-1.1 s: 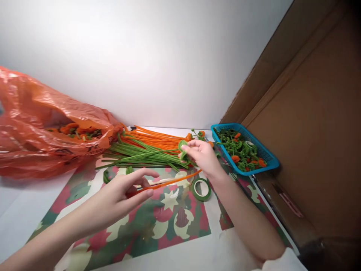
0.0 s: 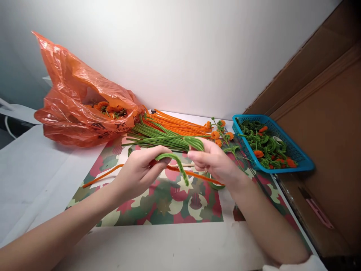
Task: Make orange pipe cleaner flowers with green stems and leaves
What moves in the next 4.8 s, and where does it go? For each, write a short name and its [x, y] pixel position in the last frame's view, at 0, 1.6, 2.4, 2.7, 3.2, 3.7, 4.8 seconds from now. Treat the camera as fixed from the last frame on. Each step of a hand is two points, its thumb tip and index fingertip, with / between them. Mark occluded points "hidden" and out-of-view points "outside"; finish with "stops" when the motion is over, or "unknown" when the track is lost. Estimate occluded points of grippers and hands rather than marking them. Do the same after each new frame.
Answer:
long orange pipe cleaner: [158, 166] [162, 165] [169, 167] [174, 166] [172, 167] [178, 168] [176, 170]
green pipe cleaner leaf: [194, 143] [180, 158] hidden hidden hidden hidden hidden
green pipe cleaner leaf: [177, 160] [167, 147] hidden hidden hidden hidden hidden
left hand: [164, 159]/[171, 162] [170, 152]/[166, 162] [170, 170]/[172, 172] [171, 167]/[175, 170] [168, 167]/[176, 168] [169, 168]/[176, 170] [162, 172]/[167, 179]
right hand: [187, 156]/[192, 153] [171, 174]/[174, 164] unknown

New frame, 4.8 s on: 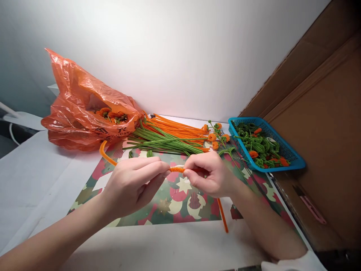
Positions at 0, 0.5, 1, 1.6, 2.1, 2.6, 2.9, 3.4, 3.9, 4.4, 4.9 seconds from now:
long orange pipe cleaner: [175, 169] [180, 192] [244, 182] [249, 185] [242, 182] [234, 179] [243, 173] [240, 169] [244, 189] [242, 198] [228, 192]
thin wooden stick: [178, 166] [178, 166] [178, 166] [178, 166] [170, 174] [167, 143] [194, 139] [204, 192] [197, 169] [191, 151] [203, 178]
left hand: [163, 171]/[167, 177] [171, 194]/[168, 202] [138, 187]/[131, 198] [167, 167]/[163, 171] [153, 174]/[153, 174] [158, 159]/[159, 160] [176, 149]/[177, 154] [180, 168]/[170, 176] [175, 165]/[174, 165] [170, 156]/[168, 158] [178, 168]/[177, 171]
right hand: [185, 174]/[188, 181] [196, 193]/[204, 205] [260, 183]/[263, 193] [179, 163]/[176, 161] [176, 159]/[176, 155] [166, 166]/[169, 171] [175, 157]/[178, 163] [178, 166]/[184, 174] [183, 164]/[189, 175] [173, 170]/[171, 178] [183, 172]/[188, 179]

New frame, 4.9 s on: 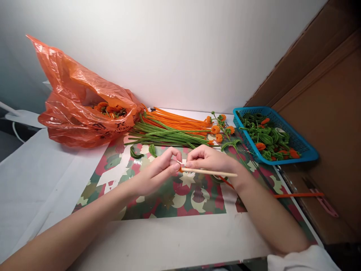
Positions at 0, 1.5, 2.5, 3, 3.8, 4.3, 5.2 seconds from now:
long orange pipe cleaner: [233, 187] [218, 190] [242, 181] [241, 176] [244, 178] [244, 182] [244, 181]
thin wooden stick: [206, 172] [197, 149] [195, 146] [194, 144] [198, 142] [196, 148] [202, 152]
left hand: [180, 163]/[179, 166] [169, 150]/[166, 154] [174, 153]/[172, 156] [169, 146]/[167, 149] [172, 156]/[171, 154] [169, 158]/[175, 158] [177, 157]/[178, 158]
right hand: [185, 167]/[190, 173] [179, 159]/[181, 159] [183, 158]/[186, 168] [177, 159]/[176, 161] [184, 147]/[183, 150] [183, 148]/[186, 156] [181, 155]/[182, 160]

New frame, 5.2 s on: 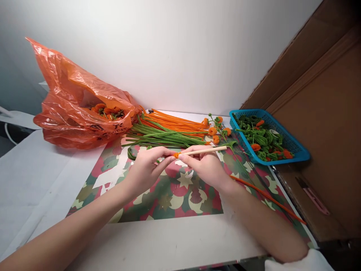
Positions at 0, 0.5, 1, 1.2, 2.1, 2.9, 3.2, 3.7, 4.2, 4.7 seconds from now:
long orange pipe cleaner: [240, 181] [242, 182] [241, 181] [241, 180] [250, 184] [241, 170] [260, 187] [252, 182] [257, 194] [199, 163]
thin wooden stick: [199, 152] [198, 153] [197, 153] [197, 153] [200, 150] [199, 151] [207, 166] [200, 156] [193, 146] [208, 181]
left hand: [175, 158]/[176, 159] [172, 158]/[171, 158] [172, 157]/[172, 160] [173, 158]/[172, 161] [173, 152]/[169, 168] [177, 156]/[164, 172] [177, 164]/[163, 180] [178, 172]/[166, 182] [170, 157]/[160, 174] [177, 175]/[162, 187]
right hand: [179, 156]/[180, 161] [178, 156]/[179, 162] [179, 156]/[179, 162] [180, 157]/[180, 162] [178, 160]/[178, 158] [176, 166]/[179, 164] [184, 171]/[186, 175] [186, 168]/[191, 174] [182, 164]/[189, 175] [185, 175]/[193, 174]

